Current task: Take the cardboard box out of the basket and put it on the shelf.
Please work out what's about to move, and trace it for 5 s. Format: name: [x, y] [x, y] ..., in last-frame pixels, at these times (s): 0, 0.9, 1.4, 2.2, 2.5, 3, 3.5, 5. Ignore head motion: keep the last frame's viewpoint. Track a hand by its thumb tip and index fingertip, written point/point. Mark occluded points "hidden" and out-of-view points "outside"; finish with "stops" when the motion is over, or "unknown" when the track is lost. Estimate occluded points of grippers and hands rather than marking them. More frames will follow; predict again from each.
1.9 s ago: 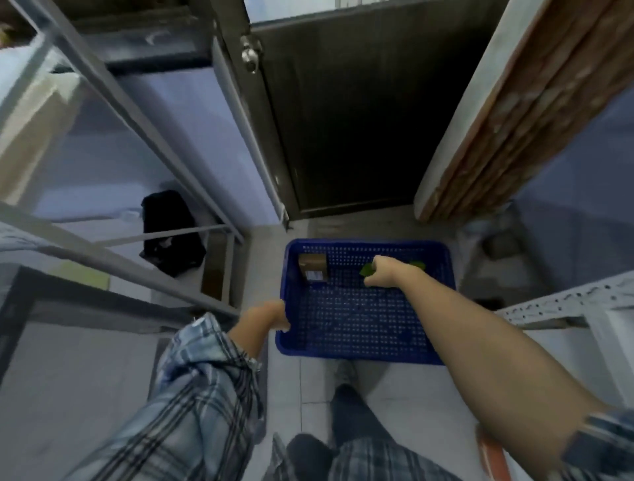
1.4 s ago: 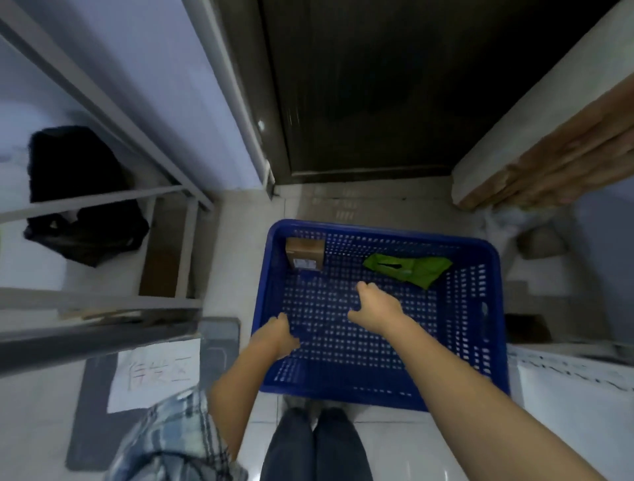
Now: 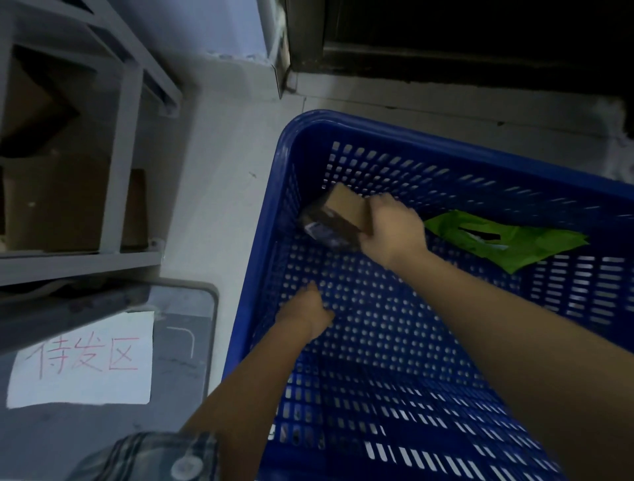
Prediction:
flat cardboard box marked 4-4: [337, 216] [424, 328] outside hidden hidden hidden hidden hidden
left hand: [332, 309]/[318, 292] [377, 326]/[357, 314] unknown
right hand: [357, 229]/[368, 202] [501, 365]/[492, 341] unknown

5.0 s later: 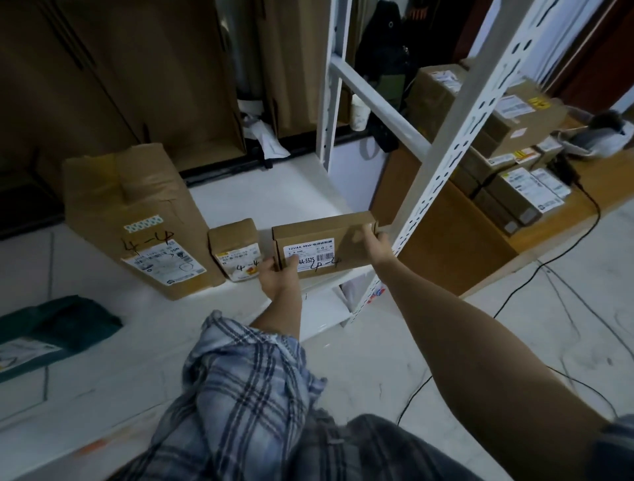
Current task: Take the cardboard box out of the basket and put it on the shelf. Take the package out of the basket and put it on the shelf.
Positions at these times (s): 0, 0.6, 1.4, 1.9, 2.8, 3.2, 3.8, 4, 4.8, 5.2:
flat cardboard box marked 4-4: [325, 246] [317, 235] [316, 235] [316, 235] hidden hidden hidden hidden hidden hidden
left hand: [298, 256]/[283, 257] [305, 238]/[271, 250] [303, 268]/[283, 275] [154, 443]/[135, 439] outside outside outside outside outside outside
right hand: [354, 225]/[363, 235] [346, 222]/[353, 227] [345, 254]/[348, 260] [196, 415]/[187, 380] outside outside outside outside outside outside

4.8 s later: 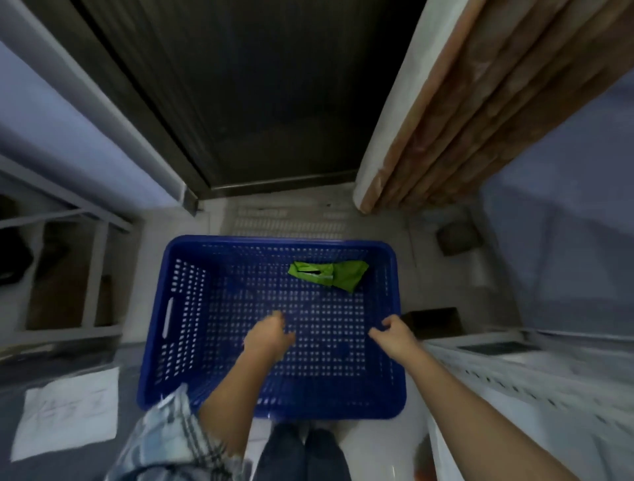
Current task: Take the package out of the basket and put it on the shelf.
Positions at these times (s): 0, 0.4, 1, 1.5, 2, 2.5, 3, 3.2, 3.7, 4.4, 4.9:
lime green package marked 3-3: [311, 273] [311, 273] [313, 273] [305, 294] [299, 300] [285, 330] [274, 399] [302, 480] outside hidden hidden
lime green package marked 3-4: [350, 275] [350, 275] [348, 273] [342, 274] [329, 308] [334, 329] [361, 406] outside outside hidden hidden
left hand: [292, 330]/[280, 321] [300, 287]/[289, 282] [306, 263]/[305, 267] [304, 297]/[301, 298] [297, 300]/[296, 299] [279, 325]/[284, 327] [258, 404]/[275, 396] outside outside unknown
right hand: [368, 328]/[382, 322] [354, 282]/[356, 285] [352, 262]/[347, 266] [361, 265]/[352, 269] [329, 312]/[329, 308] [341, 335]/[341, 317] [374, 433]/[373, 390] outside/[426, 480] unknown

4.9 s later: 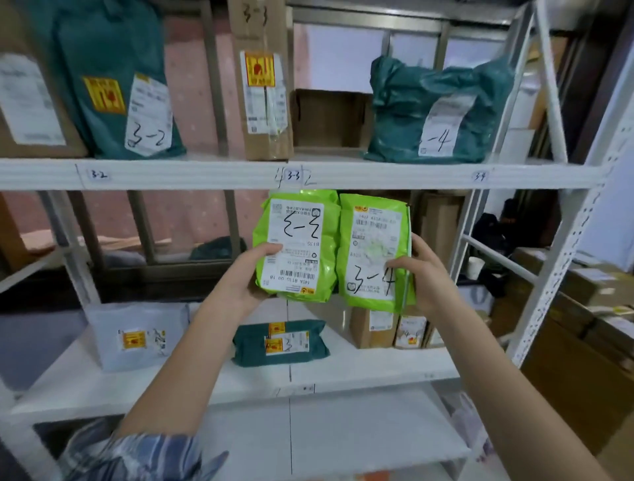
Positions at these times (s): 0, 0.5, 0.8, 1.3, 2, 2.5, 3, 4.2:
lime green package marked 3-3: [296, 245] [314, 152] [327, 130] [340, 146] [338, 144] [349, 147] stops
lime green package marked 3-4: [375, 252] [392, 163] [401, 144] [401, 138] [426, 126] [445, 123] [510, 135] [529, 152]
left hand: [282, 247]/[290, 241] [301, 137]/[307, 138] [312, 114]/[314, 112] [308, 125]/[309, 117] [365, 150]/[347, 144] [377, 118]/[367, 112] [504, 141]/[503, 108] [523, 157]/[509, 161]
right hand: [386, 266]/[386, 234] [402, 173]/[405, 142] [411, 154]/[414, 124] [412, 144]/[413, 117] [437, 133]/[443, 103] [453, 132]/[460, 102] [525, 143]/[537, 111] [543, 151]/[524, 158]

